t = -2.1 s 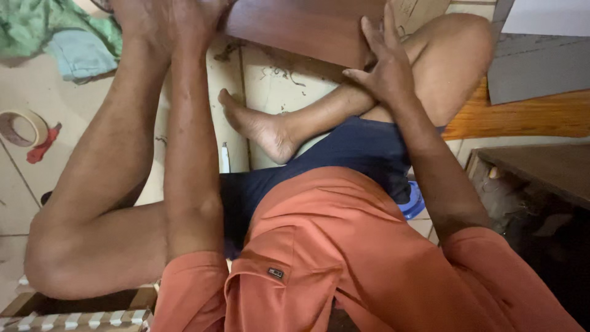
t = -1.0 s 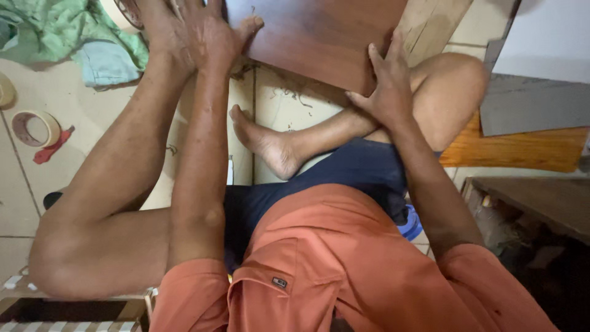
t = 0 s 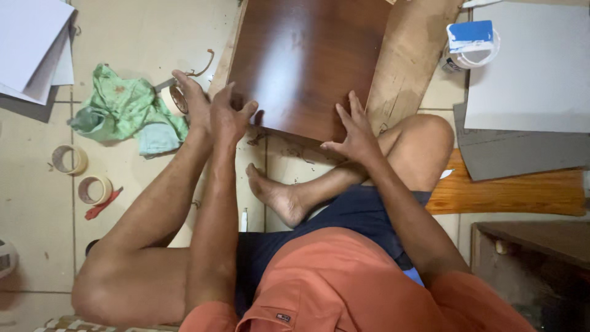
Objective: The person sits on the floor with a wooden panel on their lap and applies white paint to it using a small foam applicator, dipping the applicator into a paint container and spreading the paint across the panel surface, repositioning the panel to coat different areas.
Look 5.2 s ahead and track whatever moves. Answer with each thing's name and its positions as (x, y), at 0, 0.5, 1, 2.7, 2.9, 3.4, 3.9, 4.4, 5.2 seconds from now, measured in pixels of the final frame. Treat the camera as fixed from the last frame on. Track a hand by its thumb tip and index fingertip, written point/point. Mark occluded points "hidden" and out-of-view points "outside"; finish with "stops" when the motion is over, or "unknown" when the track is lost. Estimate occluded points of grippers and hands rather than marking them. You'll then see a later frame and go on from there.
wood-grain panel with grey back: (309, 63) (314, 59) (218, 41) (317, 37) (325, 35) (307, 130) stops
small white paint tub: (470, 51) (470, 51) (470, 51) hidden (511, 32) (419, 136) (369, 151) (339, 167) (320, 178)
blue paint applicator: (470, 36) (470, 36) (470, 36) hidden (480, 27) (394, 142) (293, 179) (228, 162) (284, 162)
left hand: (188, 79)/(222, 87) (272, 120)/(279, 120) (258, 114)/(253, 101) (334, 101)/(336, 91) (334, 113)/(340, 95) (377, 135)/(375, 122) (275, 196)/(264, 184) (228, 180)/(212, 166) (278, 182)/(270, 166)
right hand: (323, 147)/(339, 102) (330, 145)/(326, 113) (361, 136)/(375, 108) unknown

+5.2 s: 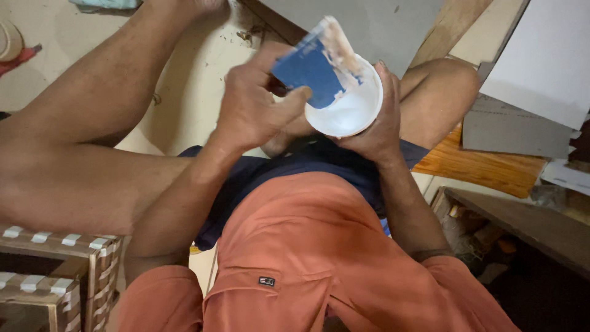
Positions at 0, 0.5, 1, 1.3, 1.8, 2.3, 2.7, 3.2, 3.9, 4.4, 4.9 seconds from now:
small white paint tub: (348, 101) (328, 102) (315, 101) (314, 98) (313, 101) (300, 114) (294, 112) (370, 34) outside outside outside
blue paint applicator: (318, 65) (324, 86) (325, 98) (323, 92) (327, 96) (315, 116) (305, 111) (296, 22) outside (303, 13) (283, 52)
left hand: (304, 91)/(298, 65) (304, 97)/(306, 84) (308, 111)/(307, 101) (303, 100)/(299, 99) (305, 104)/(309, 102) (300, 126)/(297, 118) (298, 118)/(296, 111) (272, 35)/(272, 39) (290, 0)/outside (288, 44)/(286, 44) (257, 70)/(259, 67)
right hand: (325, 132)/(381, 65) (319, 132)/(369, 68) (314, 129)/(355, 67) (314, 129)/(355, 66) (317, 130)/(351, 70) (308, 139)/(336, 90) (304, 135)/(323, 92) (370, 73)/(384, 5) outside outside outside

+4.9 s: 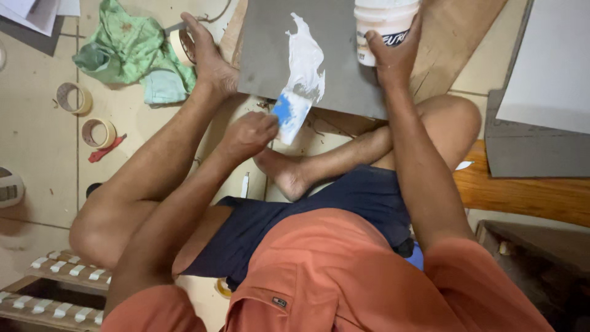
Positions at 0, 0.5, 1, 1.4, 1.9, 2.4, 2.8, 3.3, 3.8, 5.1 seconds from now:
wood-grain panel with grey back: (318, 51) (318, 51) (318, 51) (318, 51) (318, 51) (318, 51) (333, 73) (308, 67) (296, 61) (327, 79)
small white paint tub: (385, 30) (394, 76) (490, 42) (473, 44) (456, 45) (448, 50) stops
blue paint applicator: (290, 115) (262, 86) (266, 66) (270, 57) (265, 61) (256, 58) (305, 82) (324, 117) (301, 123) (249, 80)
left hand: (271, 132)/(272, 129) (247, 89)/(244, 89) (252, 63)/(251, 69) (264, 60)/(206, 17) (264, 64)/(259, 61) (256, 66)/(251, 63) (295, 93)/(293, 91) (308, 127)/(309, 124) (282, 132)/(281, 131) (231, 79)/(236, 86)
right hand: (369, 35)/(414, 3) (369, 94)/(436, 49) (448, 51)/(513, 13) unknown

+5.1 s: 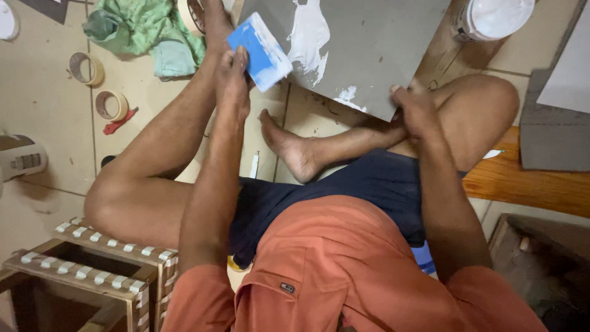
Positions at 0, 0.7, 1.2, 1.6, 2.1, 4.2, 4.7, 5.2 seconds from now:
wood-grain panel with grey back: (346, 51) (347, 24) (350, 22) (355, 42) (341, 42) stops
blue paint applicator: (259, 51) (258, 32) (255, 32) (245, 25) (248, 23) (288, 26) (280, 32) (271, 38)
left hand: (240, 49)/(246, 57) (242, 25)/(247, 34) (242, 21)/(245, 26) (241, 18)/(231, 6) (244, 21)/(241, 17) (278, 39)/(276, 31) outside (257, 46)/(256, 43)
right hand: (395, 88)/(394, 79) (420, 17)/outside (406, 26)/(412, 14) (380, 78)/(437, 57) (337, 60)/outside (333, 58)/outside stops

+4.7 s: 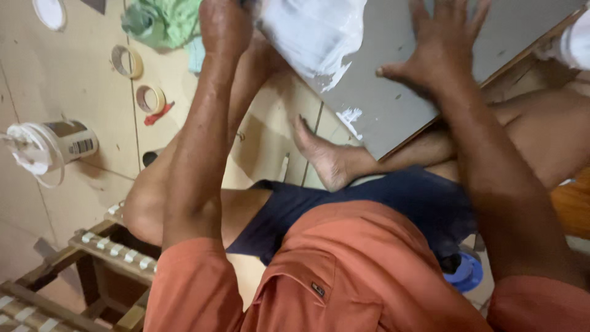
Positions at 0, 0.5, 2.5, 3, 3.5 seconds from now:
blue paint applicator: (321, 48) (311, 57) hidden hidden outside
left hand: outside (295, 66)/(295, 63) unknown

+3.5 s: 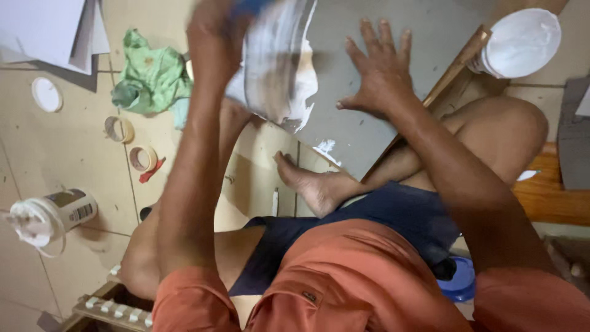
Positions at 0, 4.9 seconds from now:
left hand: (245, 20)/(240, 8) outside
right hand: (340, 111)/(347, 41) (340, 111)/(332, 102)

